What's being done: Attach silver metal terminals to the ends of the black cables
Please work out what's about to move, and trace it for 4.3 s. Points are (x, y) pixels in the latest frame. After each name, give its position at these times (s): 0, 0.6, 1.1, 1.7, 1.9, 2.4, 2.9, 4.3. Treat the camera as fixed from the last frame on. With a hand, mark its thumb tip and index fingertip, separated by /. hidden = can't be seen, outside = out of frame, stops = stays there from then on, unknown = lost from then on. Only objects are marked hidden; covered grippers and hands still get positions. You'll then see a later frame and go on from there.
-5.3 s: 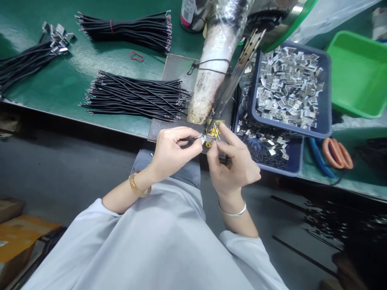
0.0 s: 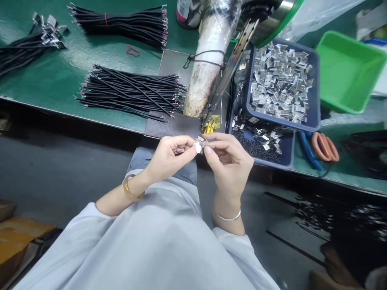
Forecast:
black cable: (181, 148) (181, 148) (180, 142) (182, 133) (182, 130) (183, 136) (180, 134) (178, 140)
silver metal terminal: (202, 141) (206, 142) (204, 137) (205, 127) (206, 125) (206, 131) (205, 131) (204, 135)
left hand: (216, 153)/(198, 157) (214, 155)/(202, 155) (200, 141)/(198, 146) (204, 133)/(198, 137) (207, 131)/(198, 136) (199, 136)/(200, 141) (197, 132)/(201, 141) (196, 137)/(194, 141)
right hand: (203, 146)/(201, 148) (214, 151)/(210, 149) (212, 146)/(213, 144) (202, 140)/(203, 143) (201, 139)/(201, 140) (202, 141)/(204, 142) (205, 136)/(206, 139) (206, 138)/(205, 143)

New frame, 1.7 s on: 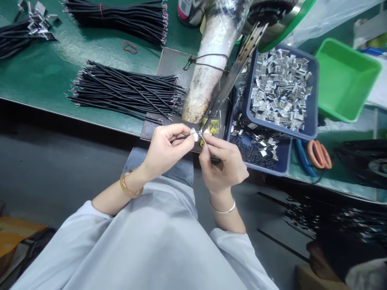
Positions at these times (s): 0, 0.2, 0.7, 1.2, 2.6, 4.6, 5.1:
black cable: (180, 138) (180, 135) (181, 141) (178, 139) (176, 145) (178, 153) (178, 154)
silver metal terminal: (204, 133) (205, 131) (205, 137) (204, 137) (203, 141) (210, 160) (208, 144)
left hand: (203, 139)/(196, 143) (206, 137)/(196, 142) (197, 142)/(198, 147) (195, 138)/(199, 147) (195, 143)/(192, 146) (216, 160)/(202, 161) (199, 153)/(193, 156)

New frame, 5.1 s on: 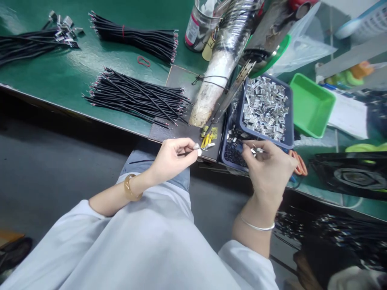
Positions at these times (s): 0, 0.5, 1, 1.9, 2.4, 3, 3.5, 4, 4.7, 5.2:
black cable: (184, 153) (183, 155) (187, 155) (180, 150) (185, 143) (185, 140) (169, 161) (203, 162) (169, 144) (176, 145)
left hand: (203, 153)/(197, 155) (197, 152)/(196, 153) (198, 153)/(198, 155) (197, 149)/(200, 154) (200, 142)/(202, 149) (198, 140)/(201, 148) (188, 190)/(187, 201) (196, 201)/(190, 207) (187, 147)/(186, 145) (199, 149)/(190, 148)
right hand: (244, 143)/(242, 147) (218, 148)/(213, 150) (208, 148)/(205, 156) (239, 156)/(253, 145) (207, 145)/(210, 147) (207, 145)/(210, 151) (198, 164)/(202, 171) (197, 167)/(204, 176) (281, 140)/(293, 125) (260, 115)/(266, 117)

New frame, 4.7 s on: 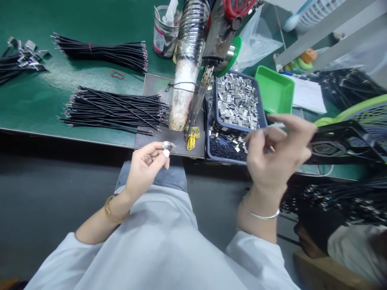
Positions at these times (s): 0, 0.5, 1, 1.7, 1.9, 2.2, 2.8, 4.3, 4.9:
black cable: (154, 153) (161, 153) (166, 155) (172, 158) (172, 157) (147, 162) (173, 157) (171, 145) (173, 145)
silver metal terminal: hidden hidden hidden hidden (127, 166) (98, 161) hidden (151, 133) hidden
silver metal terminal: hidden hidden (249, 108) (192, 147) (191, 148) (186, 150) (190, 151) (186, 141) (188, 142)
left hand: (172, 153)/(171, 152) (183, 153)/(176, 153) (192, 154)/(180, 157) (196, 154)/(190, 155) (189, 153)/(189, 159) (186, 158)/(183, 167) (190, 159)/(186, 161) (184, 143)/(185, 149) (182, 144)/(186, 147)
right hand: (253, 132)/(258, 118) (235, 110)/(240, 111) (248, 110)/(250, 110) (193, 150)/(193, 151) (194, 151)/(191, 153) (192, 155)/(187, 156) (195, 161)/(191, 159) (189, 149)/(190, 155) (190, 147)/(191, 151)

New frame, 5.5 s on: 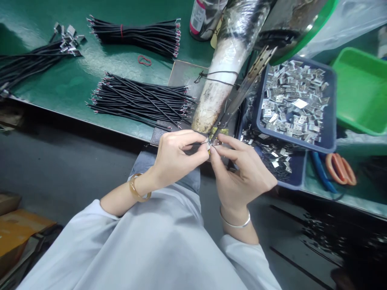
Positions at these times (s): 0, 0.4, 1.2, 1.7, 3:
black cable: (193, 145) (191, 146) (189, 146) (191, 144) (192, 164)
silver metal terminal: (210, 145) (211, 145) (212, 149) (214, 145) (214, 162)
left hand: (203, 144)/(208, 151) (202, 148)/(206, 153) (203, 150)/(204, 155) (207, 147)/(204, 152) (205, 164)/(208, 172)
right hand: (212, 147)/(211, 152) (211, 151)/(211, 157) (236, 156)/(234, 159) (248, 158)/(260, 158) (220, 153)/(223, 155)

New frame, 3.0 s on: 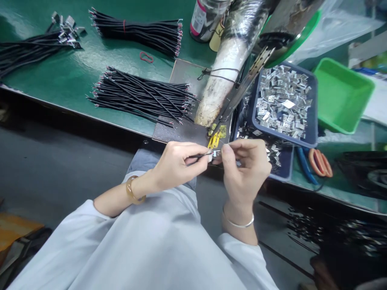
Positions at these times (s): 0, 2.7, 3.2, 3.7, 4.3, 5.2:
black cable: hidden hidden hidden (164, 130) (191, 149) (191, 152)
left hand: (207, 156)/(210, 164) (113, 69)/(104, 70) (164, 93)/(168, 95) (193, 124)/(190, 130) (222, 155)/(207, 157) (217, 161)/(205, 160)
right hand: (220, 146)/(224, 148) (244, 143)/(246, 148) (251, 150)/(252, 156) unknown

